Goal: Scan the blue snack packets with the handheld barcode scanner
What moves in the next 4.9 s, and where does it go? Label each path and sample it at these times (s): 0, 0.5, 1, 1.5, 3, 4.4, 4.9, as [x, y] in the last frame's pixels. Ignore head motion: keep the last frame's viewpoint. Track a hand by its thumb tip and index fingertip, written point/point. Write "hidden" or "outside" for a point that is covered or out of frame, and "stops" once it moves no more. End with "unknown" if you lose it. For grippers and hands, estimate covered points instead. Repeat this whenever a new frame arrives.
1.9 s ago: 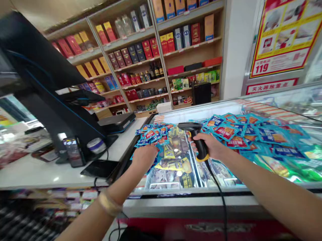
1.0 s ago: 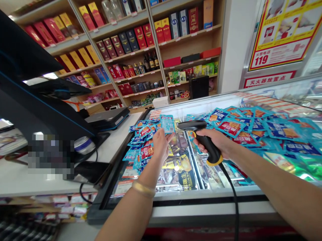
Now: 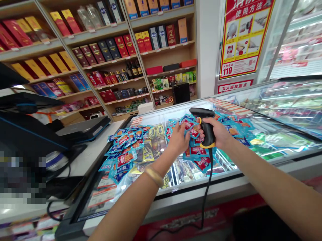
black and yellow barcode scanner: [205, 124] [208, 123] [157, 141] [161, 146] [160, 147] [168, 133] [154, 148]
left hand: [189, 132]/[187, 123] [190, 134]/[183, 121] [130, 142]/[123, 136] [125, 142]/[128, 144] [126, 137]/[131, 136] [125, 134]/[124, 128] [124, 150]/[119, 142]
right hand: [201, 121]/[200, 121] [202, 121]/[201, 123] [153, 138]/[151, 140] [157, 144]/[154, 145] [154, 146]/[153, 148] [163, 130]/[162, 131] [151, 146]/[148, 148]

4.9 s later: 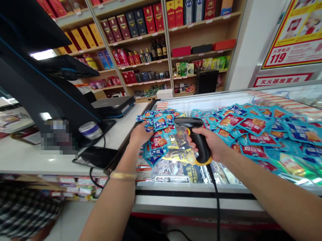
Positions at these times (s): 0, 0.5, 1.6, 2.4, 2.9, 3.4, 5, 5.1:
black and yellow barcode scanner: [196, 135] [200, 135] [200, 135] [271, 116] [258, 116] [198, 131] [206, 128] [205, 128]
blue snack packet: [148, 127] [138, 120] [168, 126] [222, 117] hidden hidden hidden hidden
blue snack packet: hidden hidden hidden hidden hidden [167, 121] [177, 118] [175, 118]
left hand: [152, 131]/[147, 122] [142, 119]/[140, 118] [164, 124]/[171, 127] [228, 121]/[224, 113] [199, 118]/[197, 107] [170, 126]/[162, 120] [172, 119]/[175, 115] [173, 119]/[175, 113]
right hand: [192, 132]/[188, 133] [194, 131]/[191, 133] [194, 131]/[192, 136] [268, 112]/[261, 112] [255, 111]/[249, 111] [194, 126]/[192, 128] [201, 124]/[199, 126] [202, 122]/[199, 124]

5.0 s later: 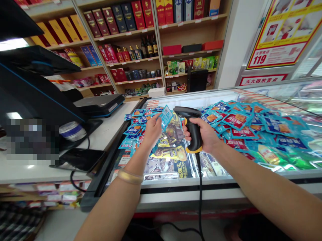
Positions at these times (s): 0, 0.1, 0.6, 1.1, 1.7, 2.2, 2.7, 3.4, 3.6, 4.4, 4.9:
black and yellow barcode scanner: [192, 125] [192, 125] [259, 111] [255, 110] [185, 126] [189, 127] [190, 127] [189, 127] [189, 127] [256, 111] [243, 111]
blue snack packet: [166, 116] [163, 116] [219, 109] hidden hidden hidden hidden hidden hidden hidden hidden
blue snack packet: hidden hidden hidden hidden hidden [162, 123] [156, 115] [165, 119] [166, 119] [219, 113] hidden
left hand: [161, 118]/[164, 113] [161, 117]/[163, 112] [214, 111]/[218, 103] [204, 117]/[202, 105] [164, 121]/[157, 113] [161, 129]/[163, 124] [154, 115]/[155, 116] [162, 123]/[162, 128] [163, 123]/[163, 126] [218, 116]/[215, 110] [186, 124]/[181, 113]
right hand: [187, 121]/[185, 124] [189, 119]/[186, 122] [257, 107]/[252, 108] [252, 106]/[246, 106] [181, 122]/[180, 123] [185, 123]/[183, 125] [185, 123]/[183, 124] [185, 122]/[183, 124] [184, 123]/[183, 125] [254, 106]/[248, 107] [241, 105]/[237, 106]

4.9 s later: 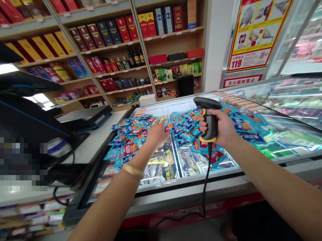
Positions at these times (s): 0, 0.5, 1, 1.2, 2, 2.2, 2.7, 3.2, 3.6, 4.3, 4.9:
black and yellow barcode scanner: [210, 116] [172, 129] [170, 135] [170, 134] [172, 129] [187, 119] [228, 116] [189, 120] [168, 132] [167, 137] [168, 136]
blue snack packet: [169, 127] [155, 132] [143, 125] [146, 125] [151, 125] [170, 126] hidden hidden hidden hidden hidden
blue snack packet: hidden hidden hidden hidden hidden hidden hidden hidden hidden [139, 132] [143, 125]
left hand: [169, 130]/[165, 120] [156, 135]/[155, 130] [137, 122]/[147, 121] [139, 124]/[149, 123] [147, 124]/[153, 123] [162, 119]/[162, 114] [204, 120]/[201, 115] [156, 123]/[153, 115] [145, 133]/[144, 130] [137, 131]/[136, 128] [138, 126]/[144, 125]
right hand: [207, 111]/[204, 112] [169, 126]/[167, 127] [165, 131]/[164, 133] [166, 130]/[164, 132] [168, 125]/[167, 128] [184, 114]/[181, 116] [227, 112]/[223, 114] [187, 115]/[184, 117] [165, 128]/[163, 129] [163, 134]/[161, 135] [164, 132]/[161, 135]

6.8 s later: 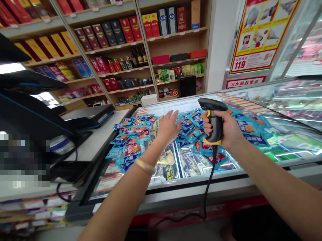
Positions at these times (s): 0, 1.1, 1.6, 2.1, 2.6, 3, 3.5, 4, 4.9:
black and yellow barcode scanner: [214, 117] [167, 134] [169, 132] [178, 125] [237, 116] [234, 115] [171, 129] [171, 136] [168, 140]
blue snack packet: hidden [147, 123] [152, 126] [155, 117] [208, 114] hidden hidden hidden hidden
blue snack packet: hidden hidden hidden hidden hidden hidden hidden [146, 134] [144, 125]
left hand: [179, 121]/[177, 111] [140, 123]/[140, 131] [147, 125]/[145, 133] [150, 119]/[155, 124] [208, 115]/[209, 111] [198, 117]/[196, 106] [154, 136]/[145, 128] [145, 133]/[146, 135] [139, 123]/[141, 125]
right hand: [212, 113]/[209, 114] [164, 130]/[162, 132] [166, 128]/[165, 131] [175, 120]/[172, 122] [233, 112]/[230, 112] [232, 111]/[227, 112] [167, 125]/[166, 126] [167, 132]/[165, 134] [164, 136]/[163, 140]

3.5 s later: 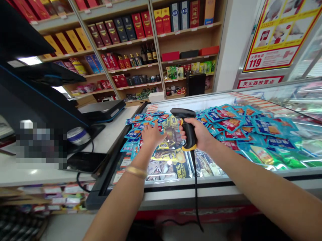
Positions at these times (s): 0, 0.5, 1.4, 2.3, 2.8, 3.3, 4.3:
black and yellow barcode scanner: [188, 125] [186, 133] [185, 136] [230, 114] [262, 115] [198, 126] [187, 131]
blue snack packet: hidden [158, 129] [158, 121] hidden hidden hidden hidden
left hand: [166, 132]/[156, 123] [157, 129]/[158, 131] [153, 118]/[155, 120] [195, 108]/[198, 100] [229, 120]/[225, 106] [159, 149]/[151, 130] [156, 118]/[161, 123]
right hand: [183, 121]/[182, 122] [182, 129]/[180, 131] [180, 132]/[179, 136] [227, 109]/[222, 110] [259, 110]/[254, 112] [193, 121]/[192, 123] [183, 127]/[181, 129]

